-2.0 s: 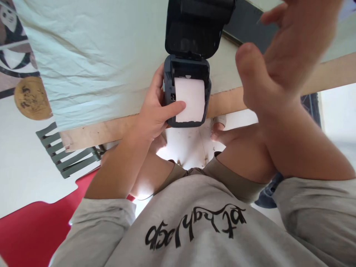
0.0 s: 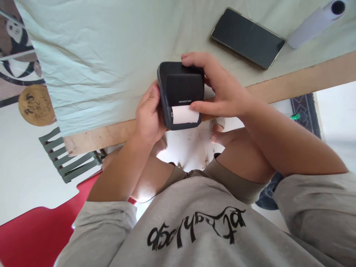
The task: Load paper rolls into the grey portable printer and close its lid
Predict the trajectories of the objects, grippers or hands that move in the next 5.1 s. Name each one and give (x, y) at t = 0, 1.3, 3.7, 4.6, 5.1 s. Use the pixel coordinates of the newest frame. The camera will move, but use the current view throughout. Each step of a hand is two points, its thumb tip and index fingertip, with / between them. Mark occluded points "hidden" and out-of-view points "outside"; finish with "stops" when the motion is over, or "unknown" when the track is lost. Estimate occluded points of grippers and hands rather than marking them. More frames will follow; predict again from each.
grey portable printer: (181, 95) (188, 94) (184, 88) stops
thick white paper roll with loose end: (185, 114) (189, 102) (213, 66) stops
thin white paper roll: (315, 25) (315, 25) (285, 21) (180, 95) (185, 98)
left hand: (155, 79)/(172, 84) (176, 88)/(185, 86) (164, 75)/(179, 82) (164, 80)/(176, 84) (186, 106)/(176, 85)
right hand: (192, 110)/(178, 68) (196, 97)/(189, 92) (297, 16)/outside (190, 98)/(189, 104) unknown

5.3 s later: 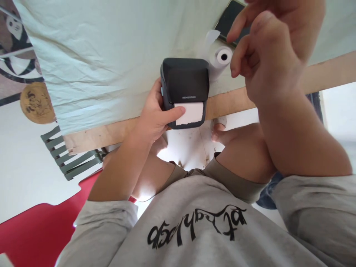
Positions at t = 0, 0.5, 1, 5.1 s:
grey portable printer: (185, 92) (184, 92) (181, 90) (171, 73)
thin white paper roll: (189, 113) (188, 117) (185, 113) (326, 30)
left hand: (189, 108)/(177, 83) (181, 91)/(178, 83) (177, 90)/(176, 80) (130, 72)/(139, 94)
right hand: (251, 29)/(245, 5) (189, 100)/(185, 75) (186, 100)/(179, 71) unknown

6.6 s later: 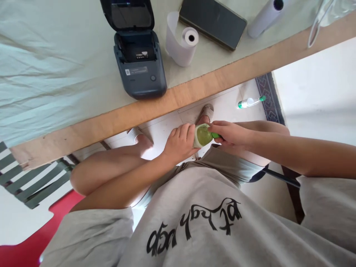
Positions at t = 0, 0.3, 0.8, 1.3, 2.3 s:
green tea bottle: (201, 136) (203, 130) (204, 150) (205, 158) (201, 145)
green bottle cap: (216, 135) (215, 130) (228, 154) (225, 161) (224, 147)
left hand: (199, 146)/(194, 125) (198, 140)/(197, 123) (205, 162)/(205, 139) (203, 169)/(203, 146) (201, 161)/(198, 135)
right hand: (207, 129)/(211, 132) (215, 127)/(224, 128) (210, 156)/(251, 147) (209, 167)/(239, 156) (210, 159)/(244, 146)

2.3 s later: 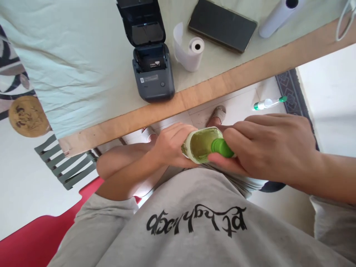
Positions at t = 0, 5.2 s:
green tea bottle: (204, 145) (209, 166)
right hand: (209, 158)/(245, 148) (220, 150)/(210, 148)

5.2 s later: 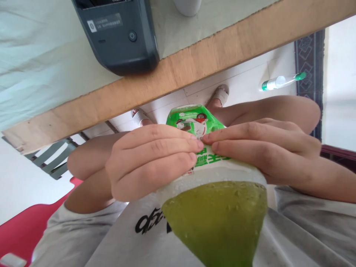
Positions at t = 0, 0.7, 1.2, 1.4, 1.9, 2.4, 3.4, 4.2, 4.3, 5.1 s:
green tea bottle: (209, 182) hidden hidden hidden (204, 137) (202, 129) (196, 122) (195, 129) stops
green bottle cap: hidden hidden hidden hidden hidden hidden (235, 125) (228, 132) (229, 128) (224, 132)

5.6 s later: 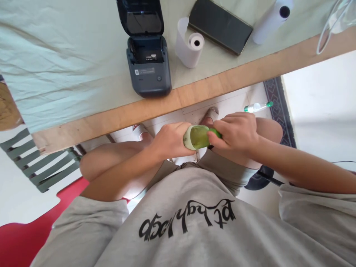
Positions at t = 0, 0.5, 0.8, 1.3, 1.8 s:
green bottle cap: (215, 134) (212, 127) (214, 137) (211, 133) (209, 132)
right hand: (205, 134)/(223, 136) (205, 124)/(219, 132) (201, 139)/(216, 132) (201, 135)/(214, 130) (200, 135)/(209, 129)

